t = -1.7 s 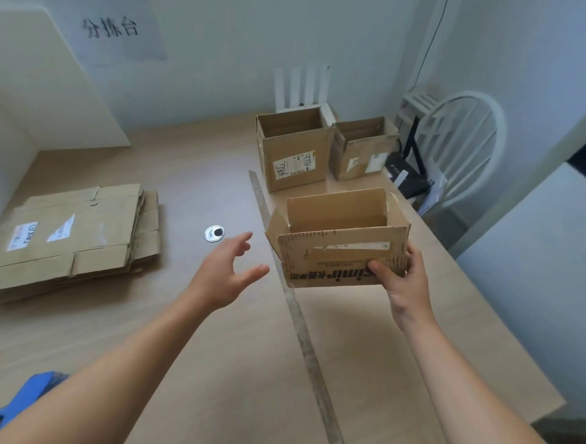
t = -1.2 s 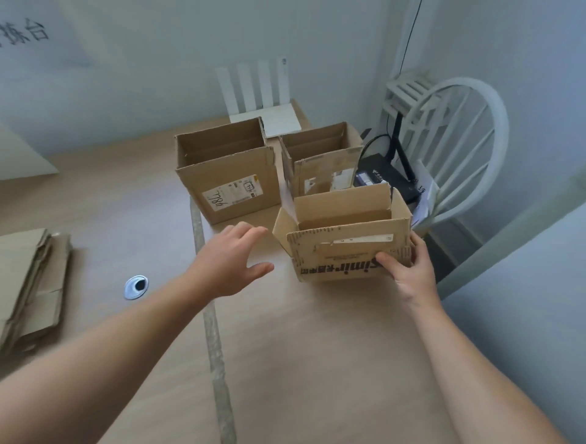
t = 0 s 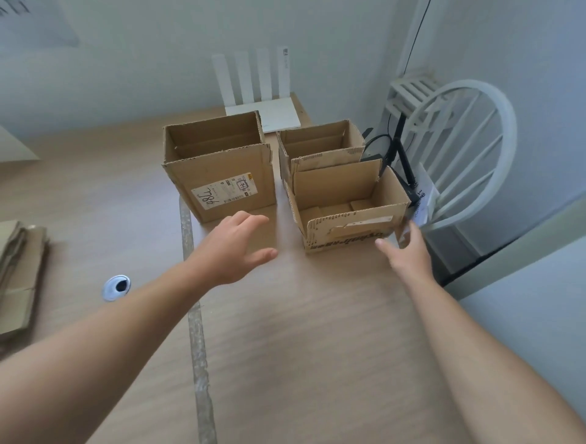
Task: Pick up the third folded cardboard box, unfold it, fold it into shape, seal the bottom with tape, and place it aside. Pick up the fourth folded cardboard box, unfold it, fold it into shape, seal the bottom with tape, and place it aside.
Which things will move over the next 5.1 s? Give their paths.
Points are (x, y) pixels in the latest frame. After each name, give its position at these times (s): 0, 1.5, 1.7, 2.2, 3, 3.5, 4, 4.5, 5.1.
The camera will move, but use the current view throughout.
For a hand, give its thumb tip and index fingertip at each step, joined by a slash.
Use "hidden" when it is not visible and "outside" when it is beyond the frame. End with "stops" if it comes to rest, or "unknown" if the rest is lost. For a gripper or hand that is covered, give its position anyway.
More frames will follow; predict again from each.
cardboard box with triangular label scrap: (6, 245) (6, 245) (6, 245) (28, 270) (26, 292) (50, 329) (28, 423) outside outside
left hand: (277, 247)/(267, 214) outside outside outside outside outside outside outside outside
right hand: (378, 238)/(410, 221) outside outside outside outside outside outside outside outside

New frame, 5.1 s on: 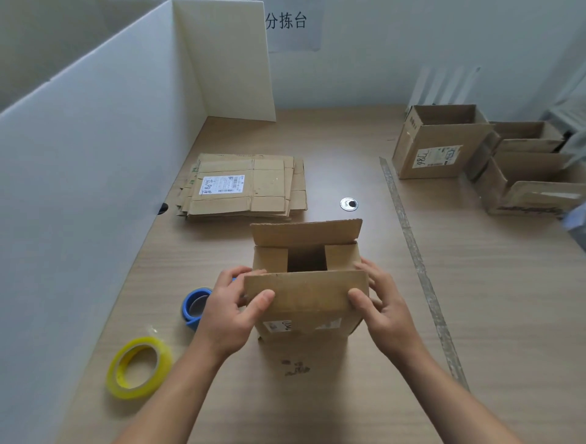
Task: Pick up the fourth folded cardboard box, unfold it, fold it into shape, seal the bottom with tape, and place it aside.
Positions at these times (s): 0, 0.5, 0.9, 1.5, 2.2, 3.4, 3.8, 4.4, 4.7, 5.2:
cardboard box with triangular label scrap: (306, 282) (308, 282) (316, 282) (310, 303) (302, 301) (297, 297) (300, 298) (308, 304) (315, 302) (315, 302)
blue tape dispenser: (201, 307) (201, 307) (201, 307) (201, 307) (201, 307) (218, 294) (228, 266) (279, 283) (285, 288) (283, 288)
left hand: (269, 291)/(266, 272) (283, 264)/(268, 215) (285, 278)/(285, 258) (278, 302)/(277, 284) (258, 289)/(255, 270) (224, 298)/(216, 268) (227, 285)/(233, 253) (269, 302)/(293, 273) (277, 300)/(297, 261) (278, 298)/(295, 259)
right hand: (351, 292)/(351, 264) (349, 281)/(369, 242) (358, 265)/(359, 237) (346, 292)/(347, 264) (298, 296)/(292, 269) (295, 298)/(293, 277) (299, 285)/(294, 262) (314, 273)/(309, 273) (332, 266)/(331, 274) (370, 273)/(374, 277)

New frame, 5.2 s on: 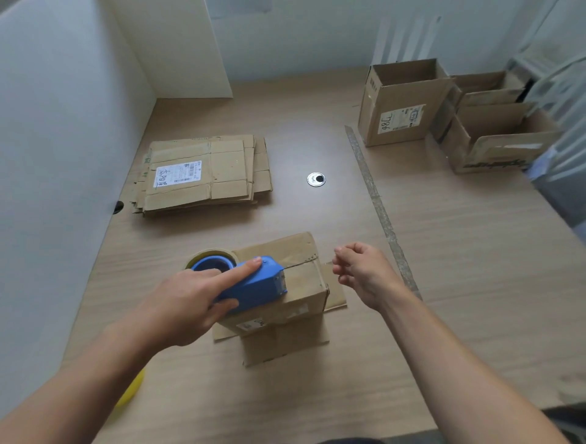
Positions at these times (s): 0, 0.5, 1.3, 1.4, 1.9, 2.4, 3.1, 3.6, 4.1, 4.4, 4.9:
cardboard box with triangular label scrap: (279, 288) (279, 288) (267, 291) (264, 291) (249, 292) (251, 291) (249, 293) (238, 294) (236, 292) (234, 294) (229, 295)
blue tape dispenser: (240, 281) (239, 282) (222, 283) (208, 287) (157, 307) (140, 314) (131, 328) (154, 325) (161, 334) (160, 337) (158, 343)
left hand: (237, 292)/(247, 251) (238, 290)/(247, 250) (217, 277)/(248, 242) (205, 281)/(239, 248) (160, 300)/(193, 268) (144, 306)/(180, 279) (129, 323)/(164, 301) (155, 318)/(186, 298) (166, 323)/(190, 302) (159, 331)/(189, 304) (164, 333)/(189, 312)
right hand: (336, 251)/(340, 254) (316, 257)/(319, 257) (303, 249)/(303, 246) (301, 250)/(296, 249) (295, 249)/(294, 237) (295, 248)/(296, 240) (291, 252)/(295, 243) (252, 294)/(257, 275) (221, 314)/(228, 276) (219, 317)/(227, 279) (216, 329)/(228, 266)

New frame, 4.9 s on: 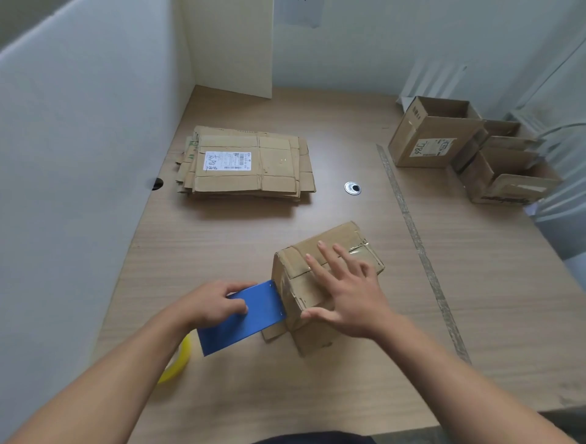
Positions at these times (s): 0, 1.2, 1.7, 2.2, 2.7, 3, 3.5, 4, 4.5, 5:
cardboard box with triangular label scrap: (324, 276) (317, 275) (319, 273) (327, 261) (333, 262) stops
blue tape dispenser: (242, 316) (242, 304) (229, 288) (233, 271) (257, 269) (272, 277) (290, 296) (268, 294) (280, 287) (279, 284)
left hand: (244, 308)/(268, 291) (249, 292)/(255, 283) (226, 279)/(237, 250) (228, 283)/(237, 241) (253, 291)/(269, 265) (268, 299)/(291, 277) (274, 311)/(307, 275) (272, 288)/(297, 265) (286, 278)/(308, 272) (285, 275)/(309, 270)
right hand: (301, 308)/(307, 252) (325, 287)/(315, 251) (287, 276)/(295, 239) (310, 279)/(307, 262) (334, 285)/(325, 264) (313, 278)/(305, 265) (334, 279)/(334, 285) (391, 281)/(391, 294) (373, 281)/(372, 297) (366, 293)/(373, 301)

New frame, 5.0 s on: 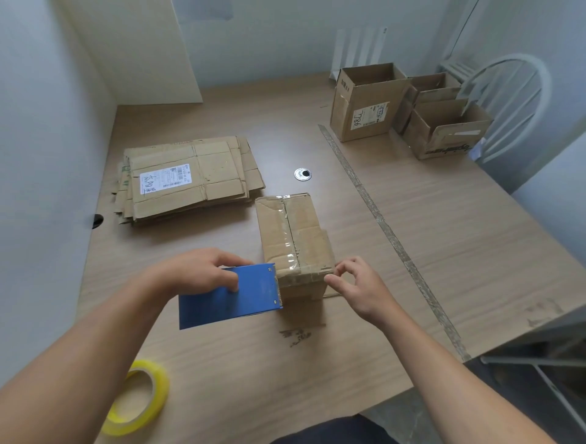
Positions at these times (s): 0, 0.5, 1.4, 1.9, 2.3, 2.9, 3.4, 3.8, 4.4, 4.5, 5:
cardboard box with triangular label scrap: (295, 249) (287, 243) (288, 240) (289, 237) (288, 237) (291, 237) (291, 240) (287, 246) (291, 252) (293, 251) (300, 254)
blue tape dispenser: (230, 295) (228, 292) (230, 289) (203, 289) (200, 279) (234, 271) (238, 271) (217, 276) (219, 283) (220, 284) (213, 298)
left hand: (233, 285)/(260, 272) (232, 283)/(257, 268) (233, 283)/(259, 260) (207, 279)/(236, 255) (204, 267)/(223, 244) (238, 257)/(245, 233) (233, 266)/(240, 235) (206, 268)/(209, 235) (212, 276)/(211, 240) (211, 278)/(210, 241) (202, 296)/(191, 255)
right hand: (325, 278)/(333, 284) (320, 267)/(304, 240) (305, 265)/(288, 236) (300, 263)/(290, 243) (298, 261)/(290, 244) (263, 262)/(282, 248) (268, 262)/(275, 243) (268, 264)/(274, 251) (295, 273)/(282, 239) (304, 273)/(287, 233) (280, 260)/(264, 226)

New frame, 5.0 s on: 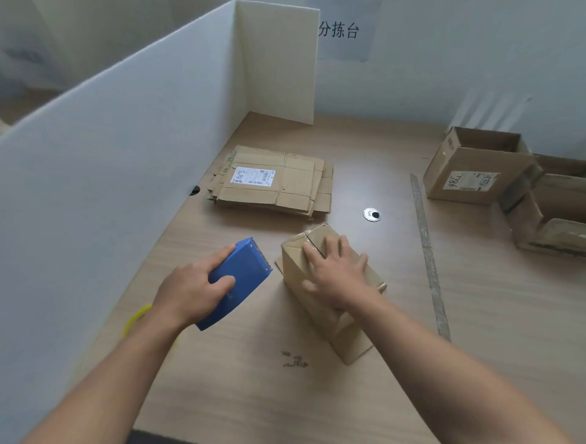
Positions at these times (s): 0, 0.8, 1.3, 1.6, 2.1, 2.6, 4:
cardboard box with triangular label scrap: (328, 284) (323, 276) (319, 276) (323, 277) stops
blue tape dispenser: (233, 282) (242, 294) (246, 296) (255, 302) (280, 327) (266, 313) (265, 304)
left hand: (225, 275)/(233, 240) (239, 289)/(243, 252) (243, 317)/(258, 281) (250, 322)/(266, 287) (269, 333)/(293, 291) (271, 302)/(298, 284) (276, 292)/(297, 284)
right hand: (305, 280)/(305, 244) (318, 309)/(303, 277) (310, 288)/(304, 260) (296, 282)/(293, 276) (333, 296)/(334, 303) (367, 278)/(372, 295) (348, 292)/(352, 298)

